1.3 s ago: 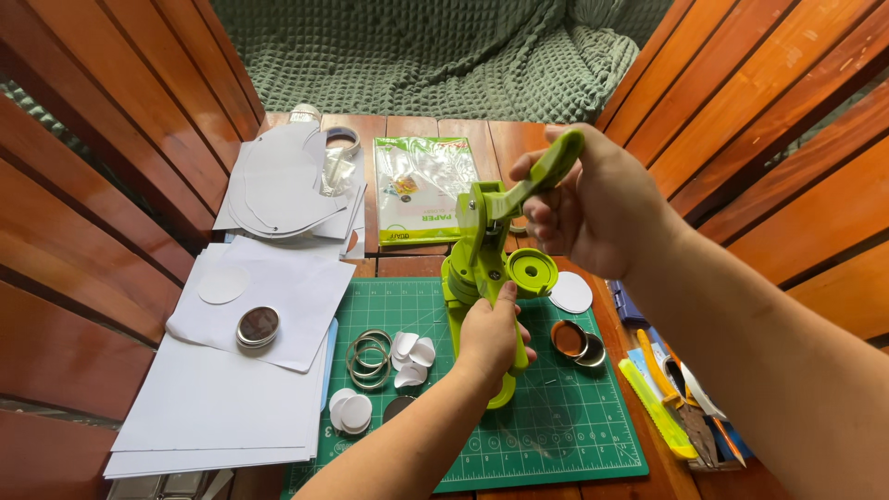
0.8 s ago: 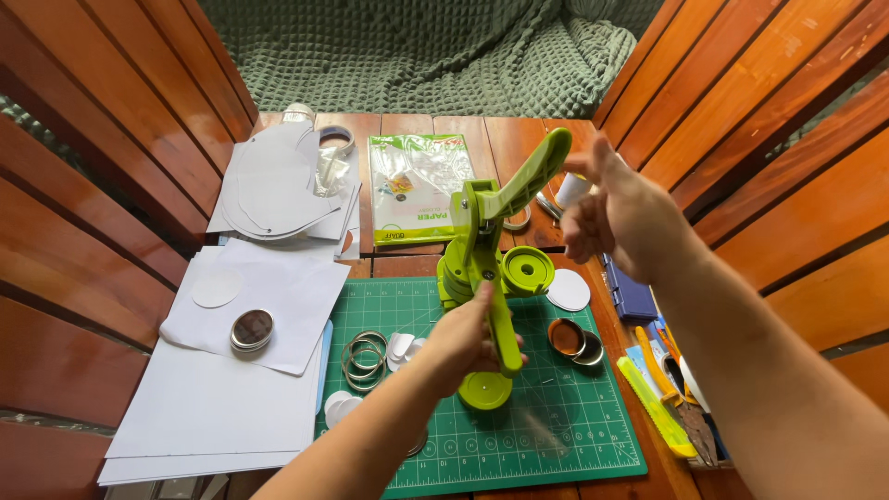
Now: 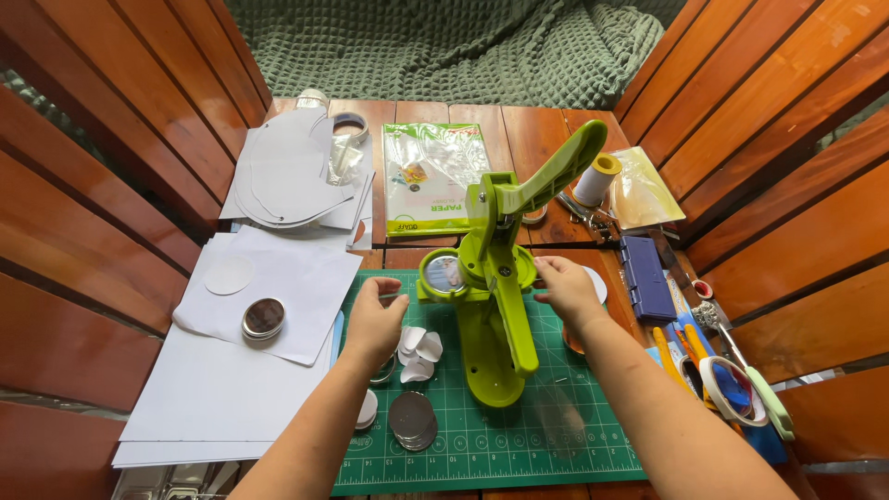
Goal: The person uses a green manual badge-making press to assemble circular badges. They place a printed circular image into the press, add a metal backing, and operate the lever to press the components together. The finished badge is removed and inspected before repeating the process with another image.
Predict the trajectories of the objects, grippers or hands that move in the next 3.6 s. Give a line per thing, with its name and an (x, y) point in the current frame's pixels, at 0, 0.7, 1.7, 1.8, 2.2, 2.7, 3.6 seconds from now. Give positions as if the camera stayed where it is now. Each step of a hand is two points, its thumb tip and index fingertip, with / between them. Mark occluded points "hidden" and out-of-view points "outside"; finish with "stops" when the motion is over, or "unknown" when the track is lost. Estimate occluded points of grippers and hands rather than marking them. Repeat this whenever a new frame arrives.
round printed badge: (443, 272) (397, 285) (428, 340) (432, 334) (419, 339) (396, 334) (385, 331)
left hand: (403, 298)/(397, 285) (374, 287)/(391, 254) (405, 336)/(419, 312) (406, 334)/(410, 309) (382, 322)/(422, 308) (366, 321)/(399, 300) (350, 322)/(381, 294)
right hand: (537, 258)/(531, 262) (537, 332)/(531, 315) (451, 349)/(446, 345) (453, 347)/(449, 343) (424, 370)/(428, 345) (490, 378)/(489, 357) (516, 389)/(513, 374)

